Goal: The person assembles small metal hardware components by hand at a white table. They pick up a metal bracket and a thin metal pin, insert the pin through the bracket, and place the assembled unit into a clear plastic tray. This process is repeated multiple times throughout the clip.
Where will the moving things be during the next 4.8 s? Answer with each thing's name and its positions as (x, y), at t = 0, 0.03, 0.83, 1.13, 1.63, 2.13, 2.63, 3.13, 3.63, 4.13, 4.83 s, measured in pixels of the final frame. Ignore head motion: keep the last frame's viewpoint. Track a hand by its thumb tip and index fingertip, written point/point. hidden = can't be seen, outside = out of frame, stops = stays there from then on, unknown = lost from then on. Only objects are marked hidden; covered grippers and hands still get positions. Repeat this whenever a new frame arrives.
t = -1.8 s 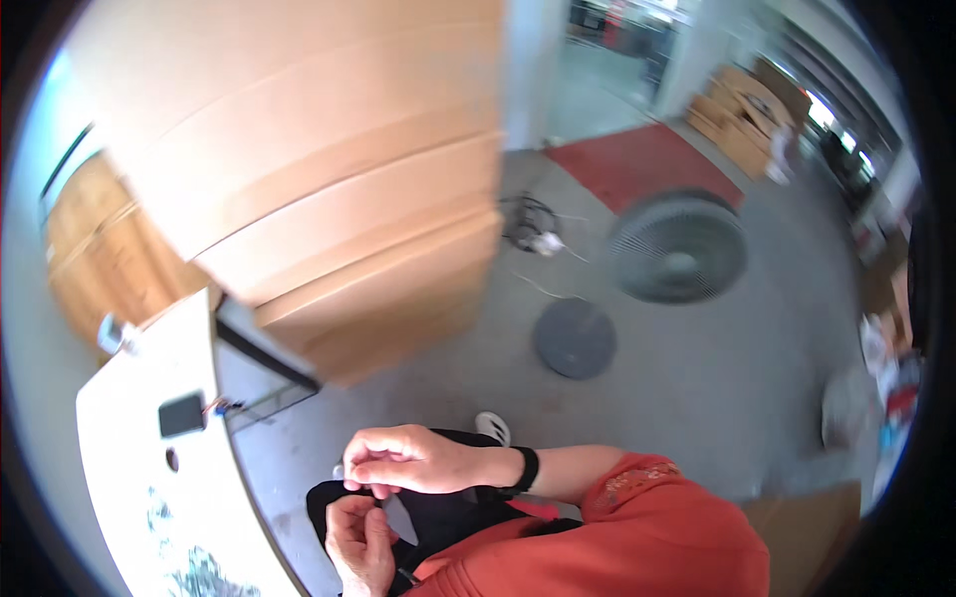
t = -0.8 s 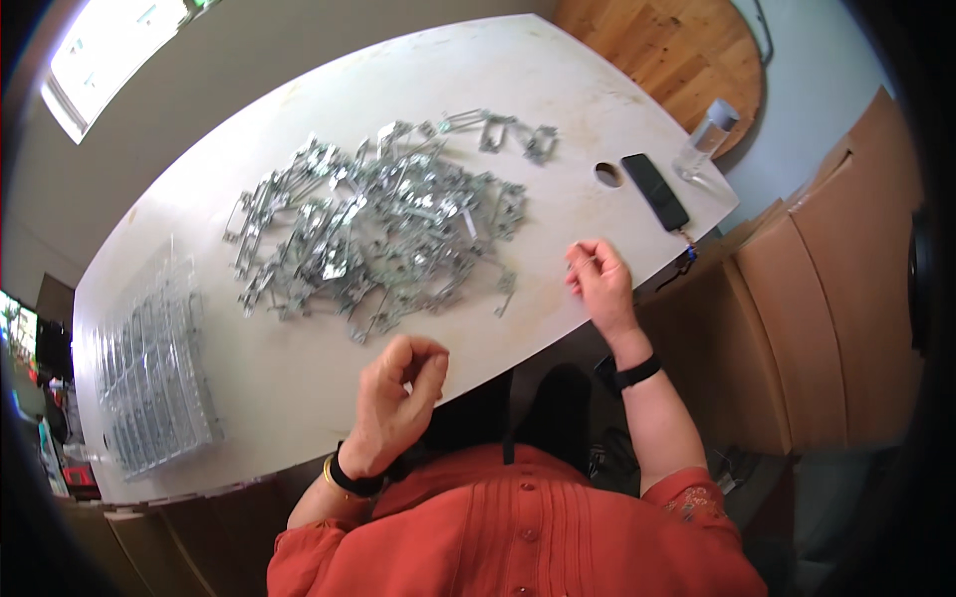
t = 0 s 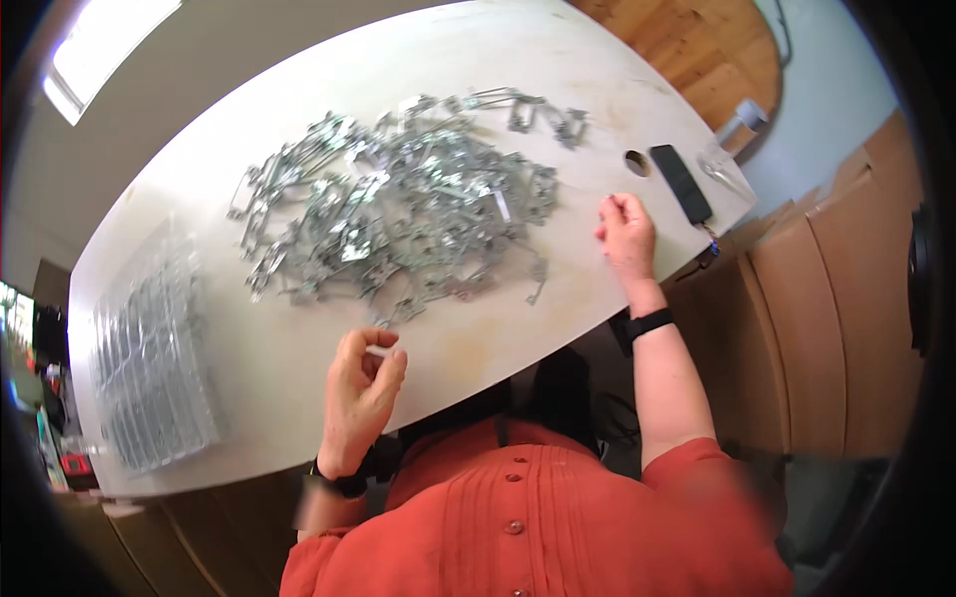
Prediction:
left hand: (393, 353)/(388, 343) (400, 357)/(394, 346) (438, 372)/(435, 357) (451, 374)/(442, 354) (431, 337)/(402, 302) (437, 343)/(410, 318) outside outside outside (351, 261)/(329, 243) (325, 229)/(324, 229)

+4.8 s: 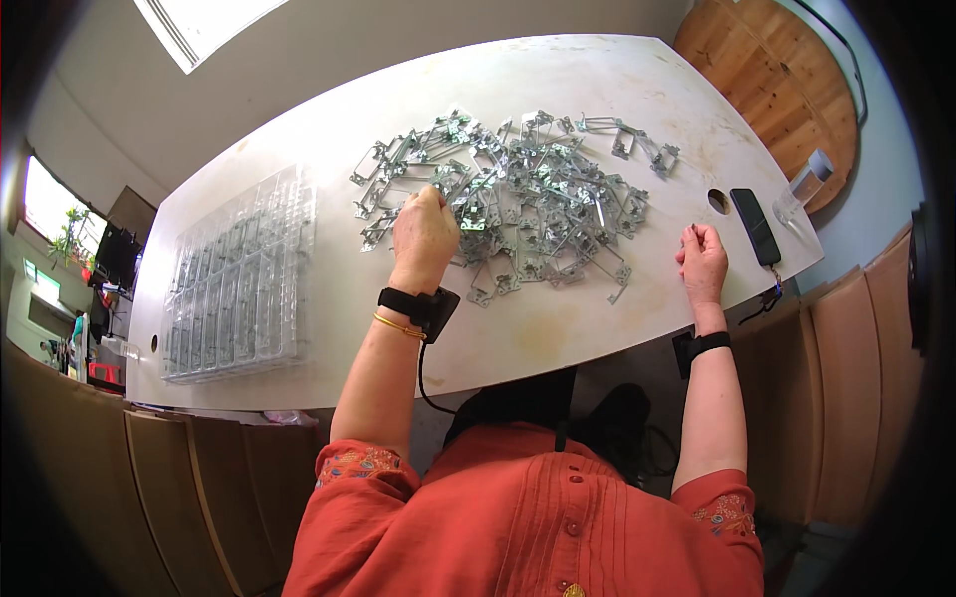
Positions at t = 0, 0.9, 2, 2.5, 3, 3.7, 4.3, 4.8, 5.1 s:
metal wire bracket with hinged end plates: (439, 199) (494, 317) (483, 328) (484, 343) stops
thin metal pin: hidden hidden hidden (570, 296) (546, 322) (521, 327) stops
left hand: (441, 208)/(439, 207) (469, 323)/(470, 330) (474, 359)/(464, 327) (476, 392)/(472, 365) (468, 365)/(463, 361) (471, 359)/(459, 326) (473, 366)/(462, 330) stops
right hand: (686, 227)/(684, 234) (689, 226)/(686, 233) (700, 230)/(698, 234) (579, 286)/(582, 280) (552, 314)/(553, 308) (527, 323)/(534, 319) (523, 324)/(522, 316) stops

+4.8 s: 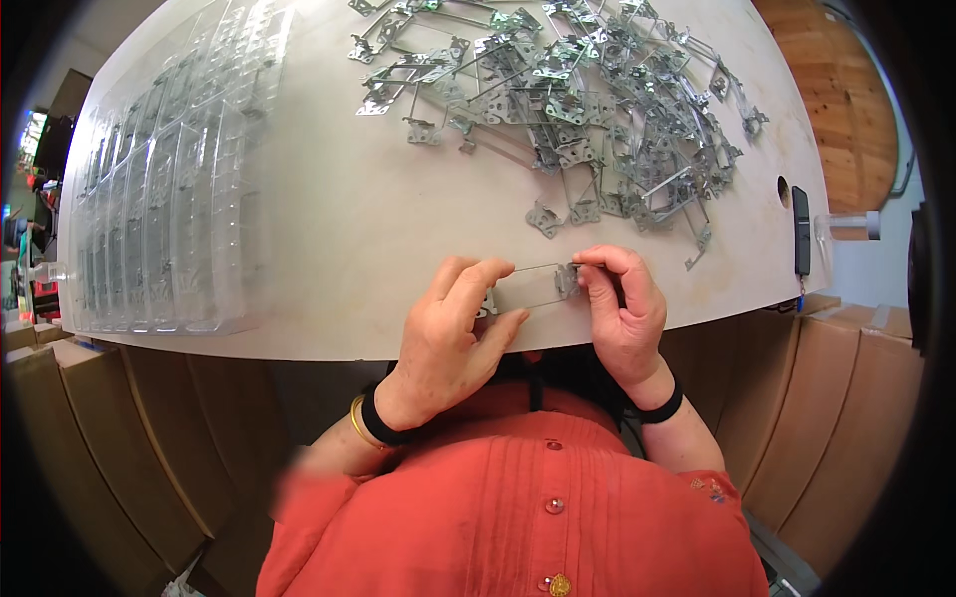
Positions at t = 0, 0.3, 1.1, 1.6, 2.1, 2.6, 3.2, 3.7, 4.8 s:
thin metal pin: (584, 266) (584, 264) (583, 280) (583, 280) (583, 277) (582, 276) (582, 278) (593, 272) (539, 308)
left hand: (514, 313)/(510, 264) (514, 314)/(510, 265) (508, 312)/(503, 264) (509, 313)/(503, 263) (508, 312)/(503, 264) (511, 309)/(504, 264) (508, 312)/(503, 264) (508, 306)/(510, 258) (499, 287)/(482, 247)
right hand: (583, 270)/(589, 258) (582, 269)/(589, 258) (587, 281)/(595, 271) (584, 281)/(592, 272) (583, 279)/(591, 269) (583, 280)/(590, 269) (580, 281)/(591, 270) (588, 277)/(597, 266) (544, 304)/(551, 295)

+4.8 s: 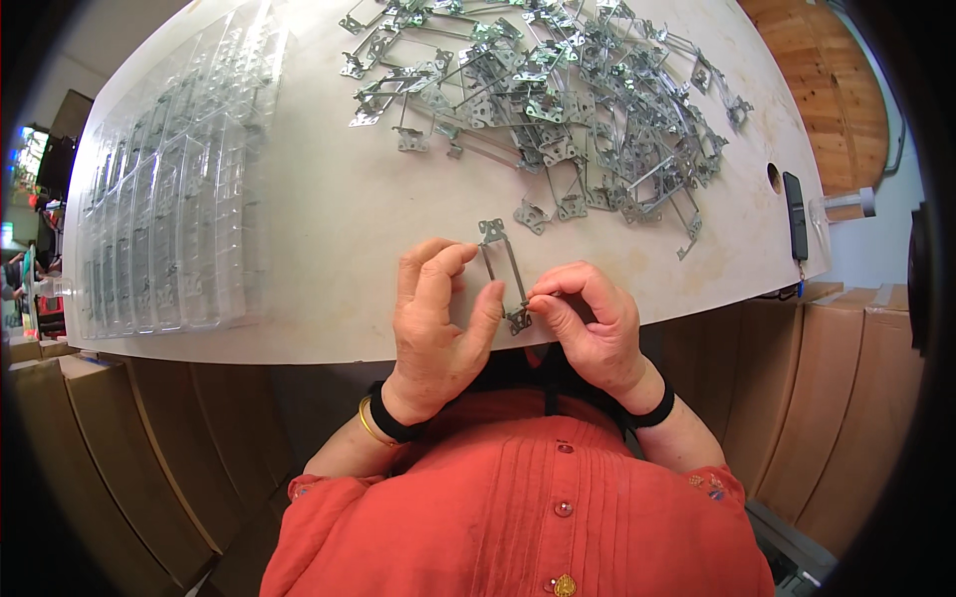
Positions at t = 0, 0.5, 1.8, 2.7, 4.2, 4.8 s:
metal wire bracket with hinged end plates: (505, 275) (485, 272) (484, 277) (495, 283) (503, 288) (507, 292)
thin metal pin: (530, 304) (547, 289) (566, 258) (548, 256) stops
left hand: (490, 286)/(470, 247) (464, 274)/(471, 243) (487, 296)/(476, 246) (491, 304)/(490, 251) (496, 307)/(499, 257) (501, 311)/(504, 259)
right hand: (535, 300)/(541, 291) (560, 285)/(562, 277) (569, 264)/(572, 250) (549, 260)/(550, 245) (556, 260)/(559, 243) (550, 254)/(549, 238)

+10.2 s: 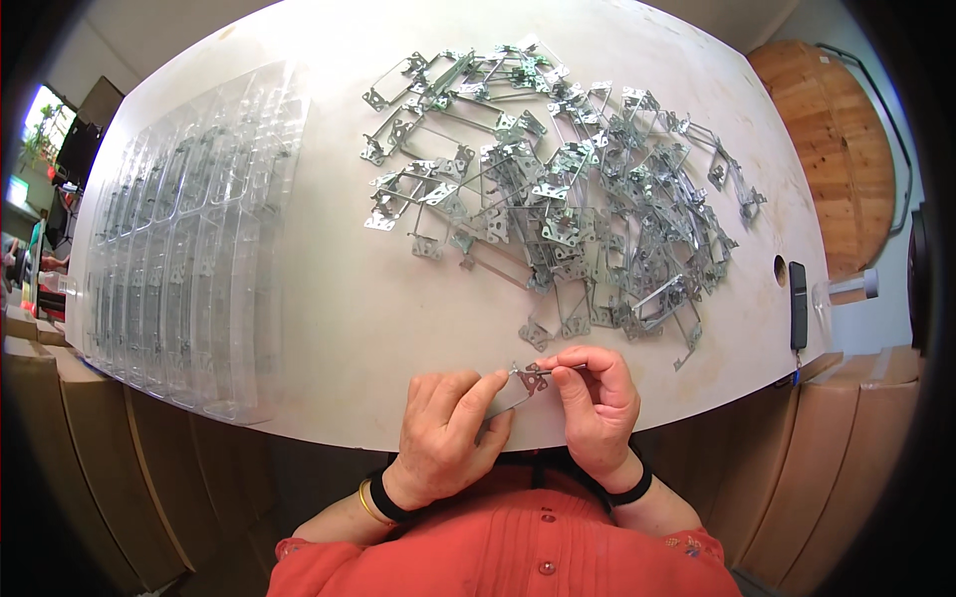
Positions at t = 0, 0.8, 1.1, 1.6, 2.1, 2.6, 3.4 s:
metal wire bracket with hinged end plates: (503, 397) (494, 394) (493, 391) (501, 389) (507, 394) (448, 398) (455, 371)
thin metal pin: (559, 369) (550, 367) (548, 365) (562, 366) (593, 369) (605, 366) (593, 364)
left hand: (496, 412)/(503, 376) (492, 408)/(498, 372) (491, 403)/(495, 369) (503, 398)/(506, 365) (517, 397)/(511, 366) (475, 397)/(439, 373) (444, 396)/(419, 364)
right hand: (557, 374)/(563, 359) (550, 371)/(555, 356) (550, 369)/(555, 354) (566, 370)/(571, 358) (609, 372)/(613, 359) (617, 366)/(620, 357) (598, 363)/(601, 354)

